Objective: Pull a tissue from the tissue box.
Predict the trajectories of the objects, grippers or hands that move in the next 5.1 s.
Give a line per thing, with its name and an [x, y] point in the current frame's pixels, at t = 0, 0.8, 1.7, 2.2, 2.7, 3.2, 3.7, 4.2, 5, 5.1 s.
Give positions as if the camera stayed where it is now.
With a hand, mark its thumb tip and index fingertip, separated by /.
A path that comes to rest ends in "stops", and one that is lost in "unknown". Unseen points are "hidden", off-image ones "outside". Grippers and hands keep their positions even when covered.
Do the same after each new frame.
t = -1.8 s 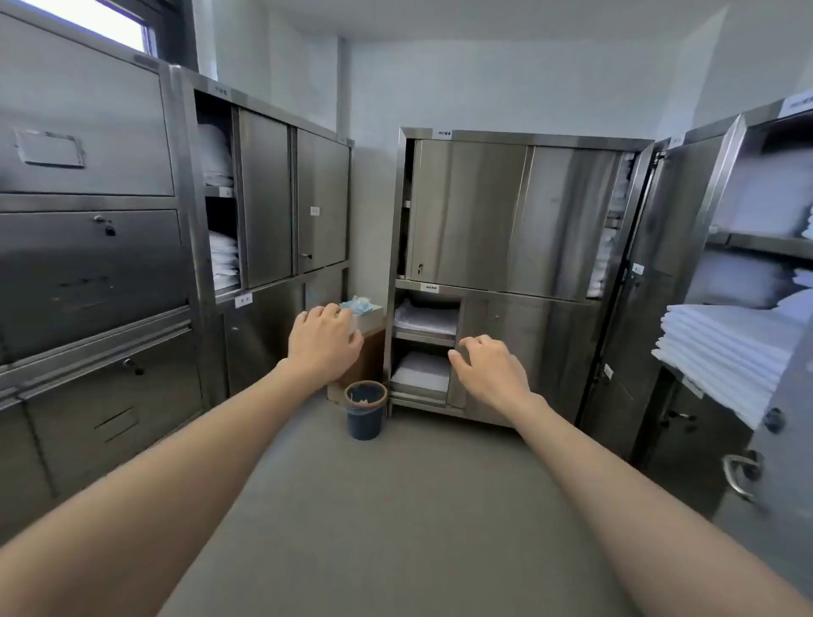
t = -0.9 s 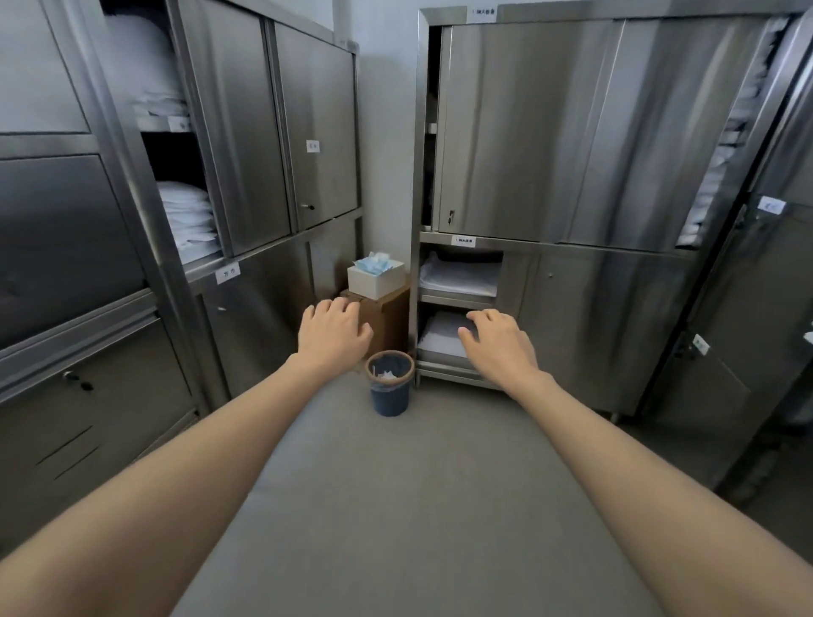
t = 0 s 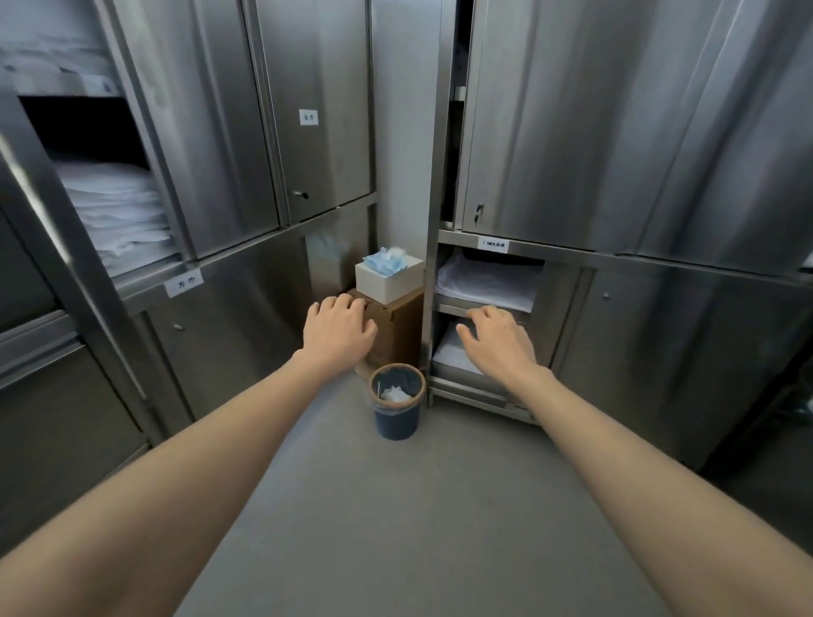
white tissue: [393, 257] [393, 257] [393, 257] [393, 257] [393, 257] [393, 257] [393, 257] [384, 261] [388, 235] [389, 229]
left hand: [369, 317]/[360, 303] [344, 246]/[339, 239] [365, 216]/[359, 211] [362, 205]/[360, 201] [369, 244]/[369, 242] [379, 256]/[384, 248] [375, 261]/[375, 255] [378, 262]/[376, 256] [381, 247]/[378, 241] [381, 239]/[378, 232]
right hand: [461, 321]/[468, 310] [400, 246]/[407, 243] [395, 218]/[398, 216] [392, 203]/[397, 205] [391, 241]/[396, 241] [388, 254]/[394, 253] [380, 256]/[390, 252] [383, 262]/[387, 259] [391, 233]/[395, 230] [393, 227]/[396, 224]

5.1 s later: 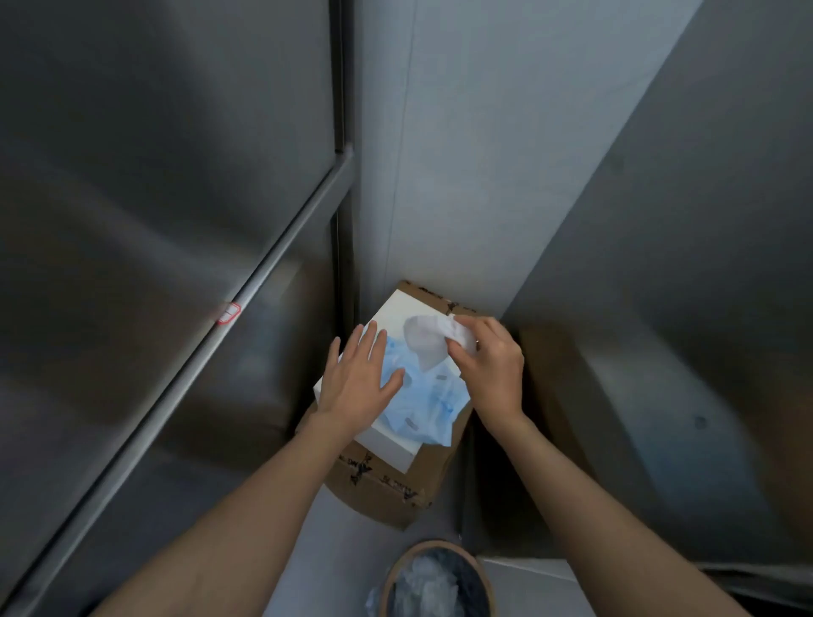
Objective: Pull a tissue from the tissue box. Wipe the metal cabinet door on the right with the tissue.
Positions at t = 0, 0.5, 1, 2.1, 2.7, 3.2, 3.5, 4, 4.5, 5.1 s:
white tissue: [433, 337] [513, 311] hidden hidden hidden hidden hidden hidden hidden hidden
left hand: [404, 365]/[383, 322] [447, 328]/[408, 268] unknown
right hand: [450, 339]/[458, 321] [552, 309]/[563, 282] unknown

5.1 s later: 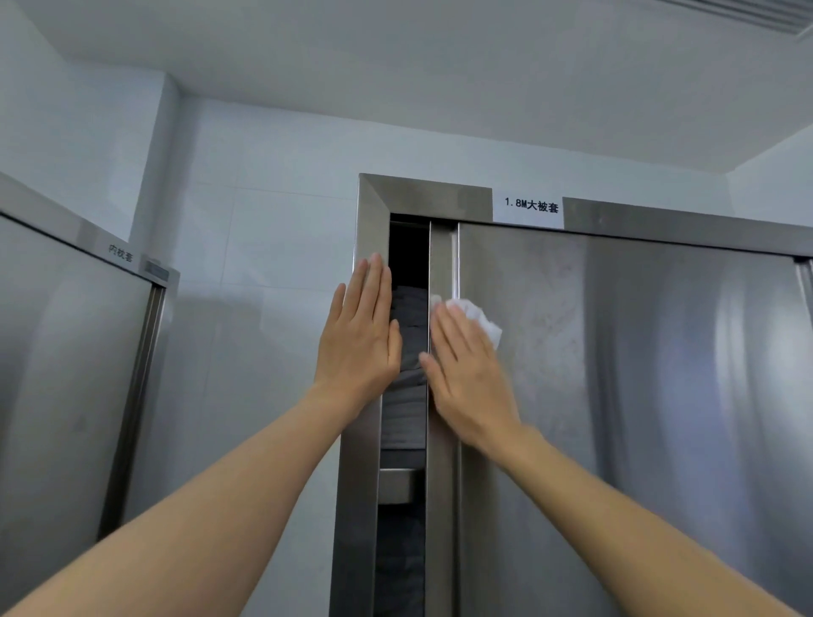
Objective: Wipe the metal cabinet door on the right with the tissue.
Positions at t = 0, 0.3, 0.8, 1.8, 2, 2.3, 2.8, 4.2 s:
white tissue: [474, 318] [477, 277] [477, 265] [479, 279] [481, 416] [480, 425] [476, 435] [479, 382]
left hand: [390, 319]/[380, 265] [390, 320]/[380, 267] [390, 321]/[380, 267] [389, 321]/[380, 267] [389, 321]/[380, 267] [381, 361]/[366, 306] [390, 583]/[371, 512] [389, 583]/[372, 516]
right hand: [423, 347]/[435, 306] [428, 297]/[440, 271] [428, 281]/[441, 260] [428, 297]/[440, 267] [426, 454]/[436, 401] [425, 464]/[435, 407] [426, 475]/[438, 425] [431, 417]/[440, 369]

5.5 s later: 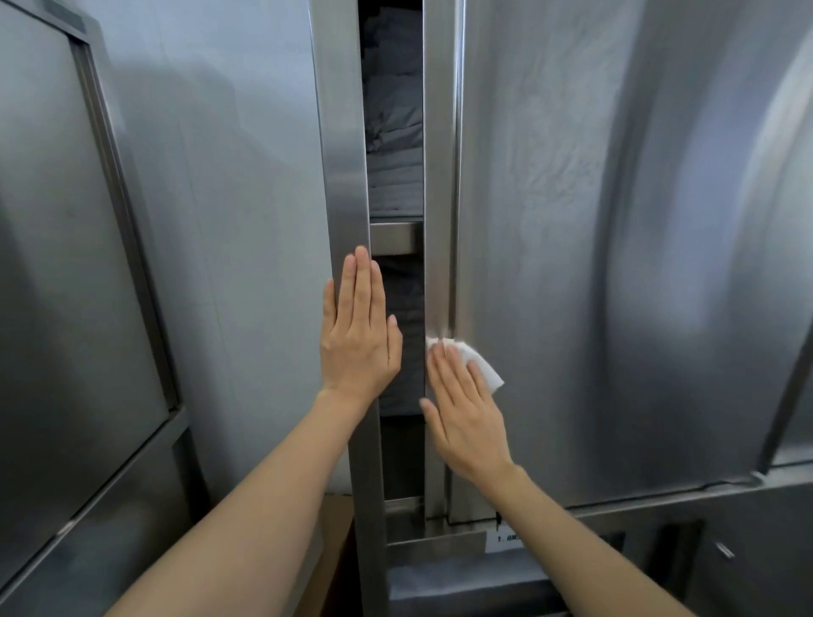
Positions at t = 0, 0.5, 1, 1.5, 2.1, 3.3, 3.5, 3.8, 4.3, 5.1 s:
white tissue: [471, 360] [475, 245] [471, 299] [472, 306] [469, 369] [471, 317] [464, 435] [468, 319] [471, 348] [461, 510]
left hand: [387, 311]/[366, 259] [386, 309]/[366, 258] [387, 310]/[366, 257] [387, 311]/[366, 259] [385, 404]/[369, 354] [386, 423]/[367, 383] stops
right hand: [423, 394]/[433, 350] [423, 285]/[438, 238] [423, 333]/[437, 289] [427, 339]/[439, 296] [421, 401]/[434, 356] [426, 343]/[439, 302] [419, 463]/[435, 420] [427, 341]/[441, 302] [431, 371]/[440, 334] [421, 539]/[435, 495]

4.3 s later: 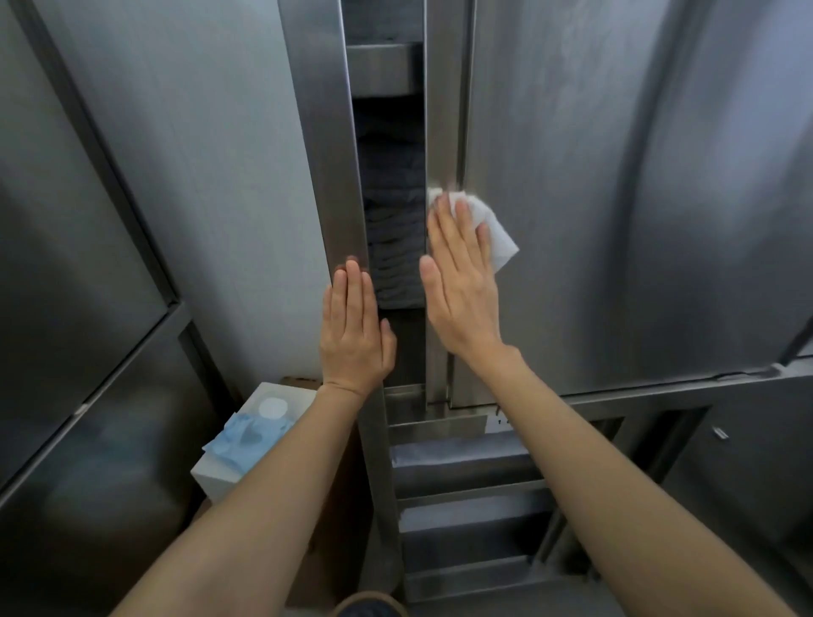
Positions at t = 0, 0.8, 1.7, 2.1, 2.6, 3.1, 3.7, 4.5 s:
white tissue: [481, 223] [463, 397] [473, 269] [471, 263] [481, 222] [461, 198] [591, 131] outside
left hand: [382, 312]/[357, 268] [380, 312]/[353, 267] [380, 311]/[354, 268] [382, 312]/[355, 267] [382, 311]/[358, 267] [388, 322]/[364, 266] [471, 228]/[469, 157] outside
right hand: [433, 250]/[444, 207] [421, 422]/[437, 383] [421, 299]/[442, 252] [417, 291]/[440, 245] [426, 257]/[437, 209] [493, 204]/[448, 175] [585, 134]/[619, 84] outside

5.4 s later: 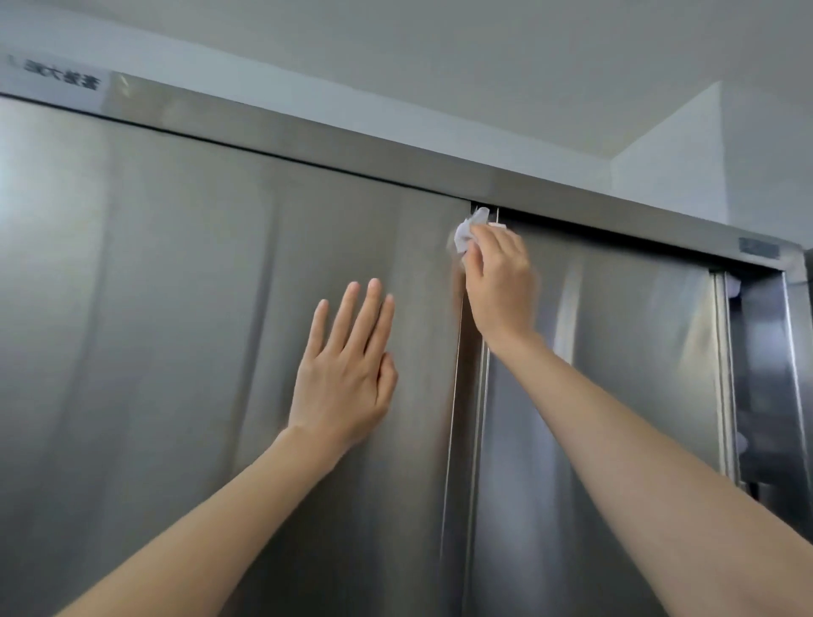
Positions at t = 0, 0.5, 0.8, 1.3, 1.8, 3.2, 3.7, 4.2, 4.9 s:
white tissue: [473, 230] [475, 247] [475, 253] [475, 218] [478, 220] [478, 218] [478, 217] [471, 327] [462, 422]
right hand: [477, 245]/[470, 235] [459, 281]/[473, 246] [451, 281]/[474, 246] [457, 243]/[479, 210] [452, 251]/[477, 219] [454, 242]/[477, 213] [455, 242]/[475, 212] [452, 372]/[467, 327] [439, 475]/[459, 424]

